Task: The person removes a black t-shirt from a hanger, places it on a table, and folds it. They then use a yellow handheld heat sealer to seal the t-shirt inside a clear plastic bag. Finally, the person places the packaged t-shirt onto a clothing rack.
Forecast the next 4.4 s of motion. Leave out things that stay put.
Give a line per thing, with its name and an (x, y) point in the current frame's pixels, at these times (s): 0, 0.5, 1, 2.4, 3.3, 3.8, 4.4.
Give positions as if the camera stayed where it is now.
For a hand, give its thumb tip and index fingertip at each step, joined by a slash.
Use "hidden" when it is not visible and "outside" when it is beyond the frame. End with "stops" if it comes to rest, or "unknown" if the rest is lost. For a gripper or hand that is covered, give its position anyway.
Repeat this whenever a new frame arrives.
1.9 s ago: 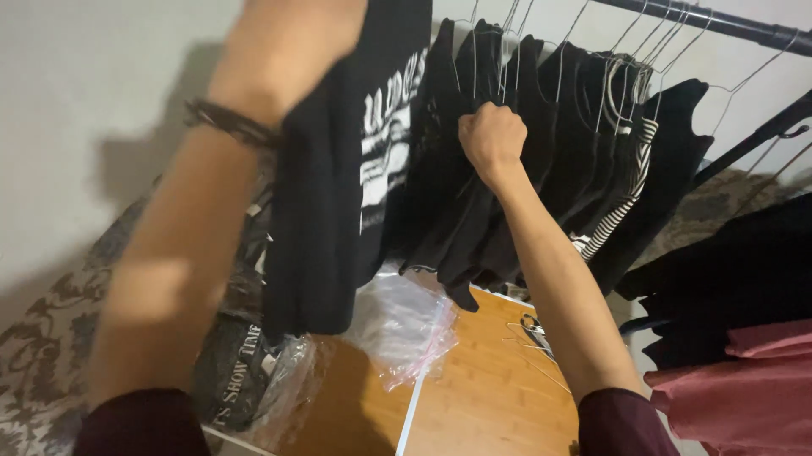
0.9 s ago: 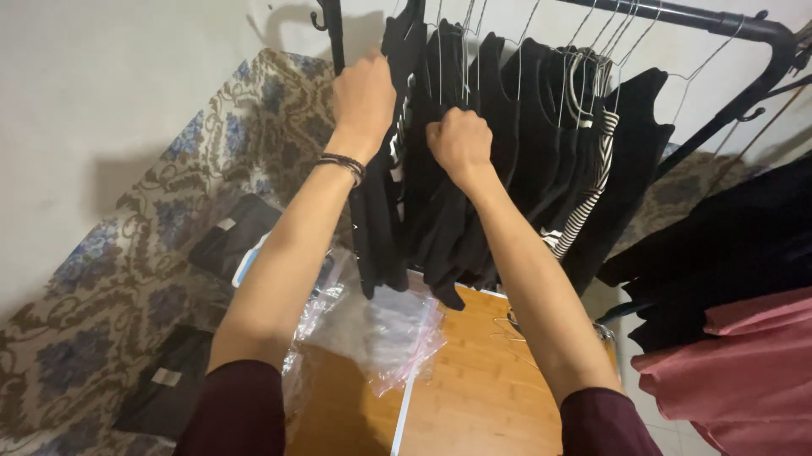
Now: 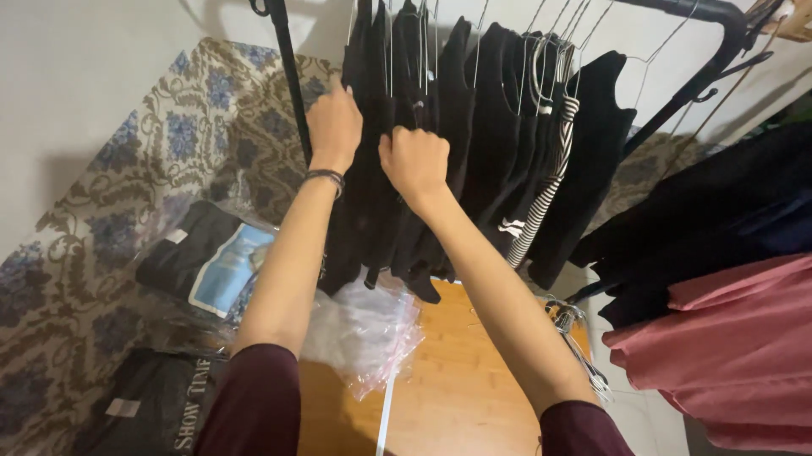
black printed top on a wire hanger: (358, 158) (337, 150) (340, 146) (341, 262) (341, 262) (344, 249) (338, 233)
bunch of black tops on hangers: (406, 171) (399, 142) (390, 152) (398, 239) stops
stack of clear plastic bags: (362, 332) (362, 332) (362, 332) (369, 347) (364, 368) (376, 353) (383, 349)
left hand: (347, 88)/(338, 90) (341, 206)/(331, 195) (352, 238)/(333, 223) (348, 374)/(343, 359) (340, 355)/(328, 346) (349, 288)/(333, 270) (354, 258)/(339, 241)
right hand: (384, 135)/(399, 146) (370, 215)/(375, 196) (352, 240)/(356, 209) (398, 371)/(404, 358) (400, 377)/(404, 361) (401, 373)/(405, 362) (399, 380)/(410, 361)

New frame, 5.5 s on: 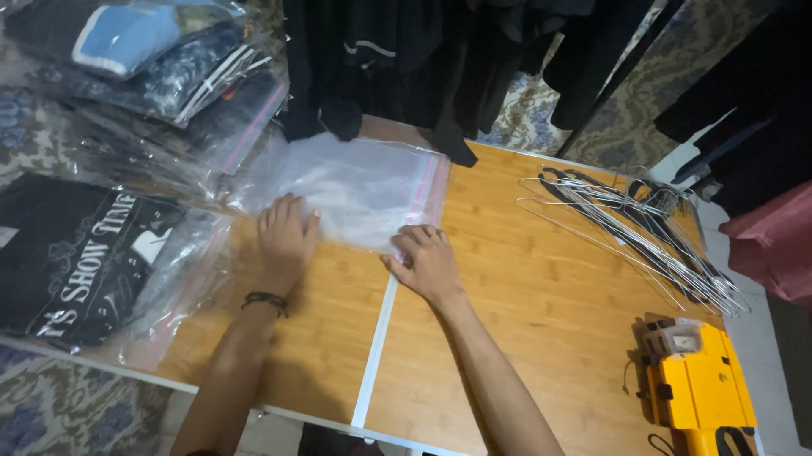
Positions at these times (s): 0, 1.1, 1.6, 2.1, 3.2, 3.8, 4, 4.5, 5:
black "It's Show Time" t-shirt: (70, 260) (70, 260) (31, 283) (165, 275) (334, 292) (332, 300) stops
clear plastic bag with pink strip: (101, 269) (59, 289) (67, 287) (184, 277) (357, 294) (357, 301) stops
left hand: (316, 215)/(302, 198) (205, 287)/(191, 267) (149, 311)/(145, 281) (234, 290)/(237, 266) (457, 252)/(442, 265) (454, 274)/(439, 282) (453, 275)/(441, 283) (446, 283)/(439, 283) (441, 284)/(427, 282)
right hand: (385, 258)/(396, 242) (260, 284)/(242, 265) (210, 301)/(190, 275) (259, 259)/(252, 260) (449, 266)/(445, 282) (457, 286)/(442, 283) (457, 283)/(448, 286) (454, 289)/(451, 293) (466, 287)/(470, 297)

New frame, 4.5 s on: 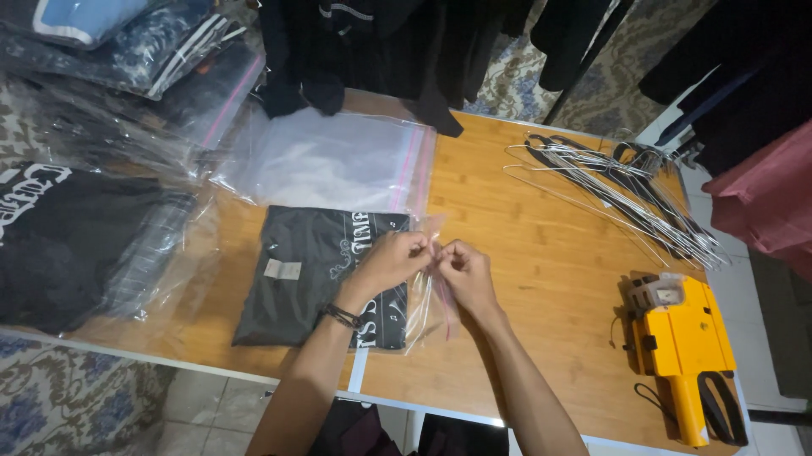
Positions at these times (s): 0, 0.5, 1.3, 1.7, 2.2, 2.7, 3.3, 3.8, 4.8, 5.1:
black "It's Show Time" t-shirt: (320, 276) (319, 277) (320, 278) (319, 282) (320, 286) (331, 278) (332, 278) (389, 277) (527, 273) (525, 273)
clear plastic bag with pink strip: (345, 277) (345, 278) (347, 278) (345, 279) (349, 279) (354, 273) (357, 274) (358, 279) (333, 295) (327, 296)
left hand: (430, 252)/(424, 253) (425, 253)/(412, 252) (405, 238)/(401, 245) (410, 234)/(404, 239) (403, 232)/(399, 233) (287, 248)/(288, 237) (290, 277)/(274, 242) (296, 281)/(281, 246) (269, 312)/(243, 279) (261, 332)/(226, 303)
right hand: (440, 258)/(437, 262) (452, 256)/(456, 265) (451, 253)/(449, 244) (437, 286)/(442, 242) (441, 275)/(453, 240) (424, 268)/(417, 262) (399, 272)/(394, 261) (469, 277)/(471, 273) (584, 250)/(600, 246) (578, 242)/(595, 224)

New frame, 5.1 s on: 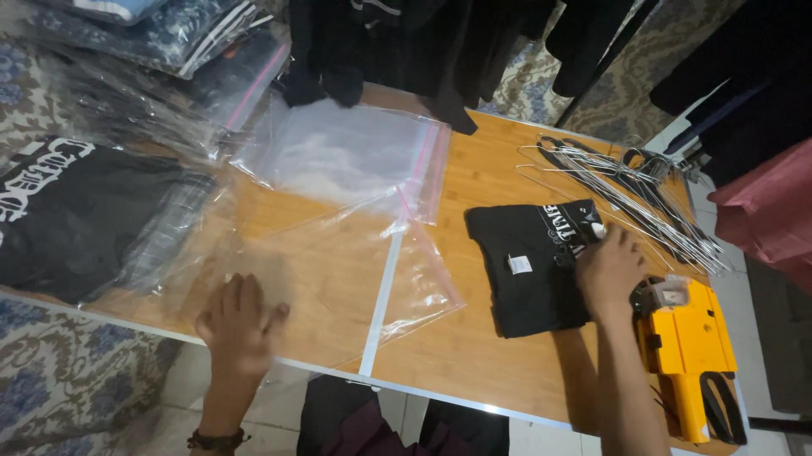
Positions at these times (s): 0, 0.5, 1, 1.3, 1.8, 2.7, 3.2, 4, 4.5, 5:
clear plastic bag with pink strip: (349, 279) (335, 284) (337, 312) (334, 325) stops
left hand: (285, 308)/(253, 278) (364, 243)/(369, 214) (375, 249)/(382, 231) (372, 255)/(375, 232) (371, 255)/(371, 224) stops
right hand: (592, 242)/(609, 225) (419, 274)/(425, 246) (425, 307)/(426, 272) (389, 271)/(387, 246) (379, 259)/(381, 232) (400, 292)/(406, 260) (419, 314)/(426, 285) (433, 333)/(438, 300) (438, 340)/(444, 307) (449, 346)/(454, 314)

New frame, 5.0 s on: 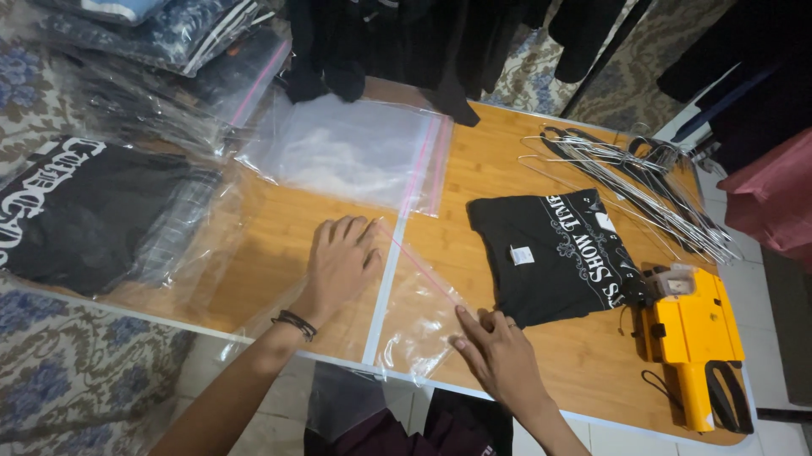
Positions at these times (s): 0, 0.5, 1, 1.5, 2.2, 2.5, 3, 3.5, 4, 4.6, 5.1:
black "It's Show Time" t-shirt: (553, 257) (553, 257) (553, 257) (553, 257) (553, 257) (553, 257) (553, 257) (553, 257) (553, 257) (550, 260) (499, 299)
clear plastic bag with pink strip: (343, 324) (352, 310) (375, 277) (371, 274) (376, 263) (380, 255) (372, 176) (356, 156) (361, 150) (354, 147) (354, 147)
left hand: (376, 251)/(375, 220) (376, 235)/(379, 210) (327, 251)/(326, 230) (328, 294)/(308, 255) (293, 289)/(265, 260) (285, 256)/(289, 234) (289, 177)/(288, 157) (324, 179)/(304, 153) (319, 174)/(311, 144) (440, 264)/(443, 240) (416, 284)/(412, 255)
right hand: (456, 341)/(461, 309) (455, 339)/(461, 308) (457, 320)/(477, 303) (405, 311)/(417, 266) (409, 304)/(435, 261) (407, 293)/(433, 253) (389, 210)/(412, 175) (381, 186)/(394, 157) (403, 172)/(407, 149) (486, 274)/(494, 246) (451, 308)/(447, 277)

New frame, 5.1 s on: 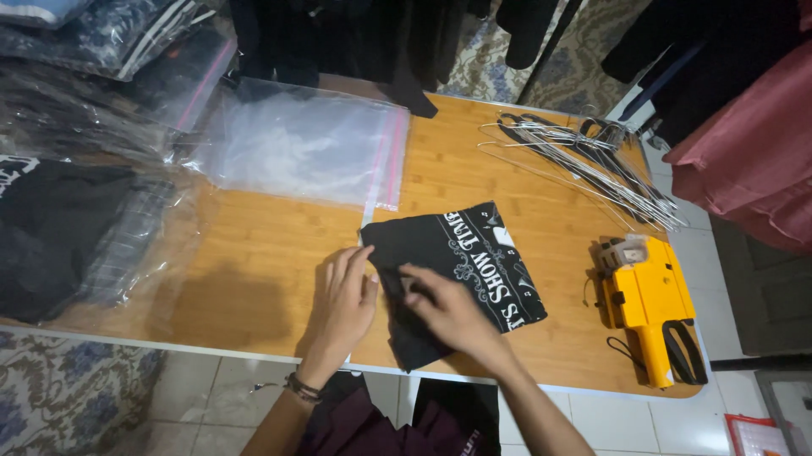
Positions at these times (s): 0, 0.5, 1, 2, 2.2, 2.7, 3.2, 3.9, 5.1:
black "It's Show Time" t-shirt: (454, 281) (433, 288) (302, 289) (283, 298) (311, 296) (312, 298) (324, 292) (414, 302) (385, 299)
left hand: (377, 277)/(372, 248) (409, 337)/(379, 302) (238, 304)/(216, 284) (236, 321)/(211, 304) (261, 313)/(239, 297) (256, 323)/(231, 309) (429, 345)/(421, 314) (559, 396)/(572, 365) (278, 317)/(270, 300)
right hand: (415, 297)/(409, 267) (485, 291)/(509, 262) (369, 305)/(384, 274) (349, 279)/(357, 254) (374, 275)/(377, 249) (306, 221)/(275, 203) (407, 199)/(399, 188) (572, 263)/(556, 258) (308, 222)/(300, 214)

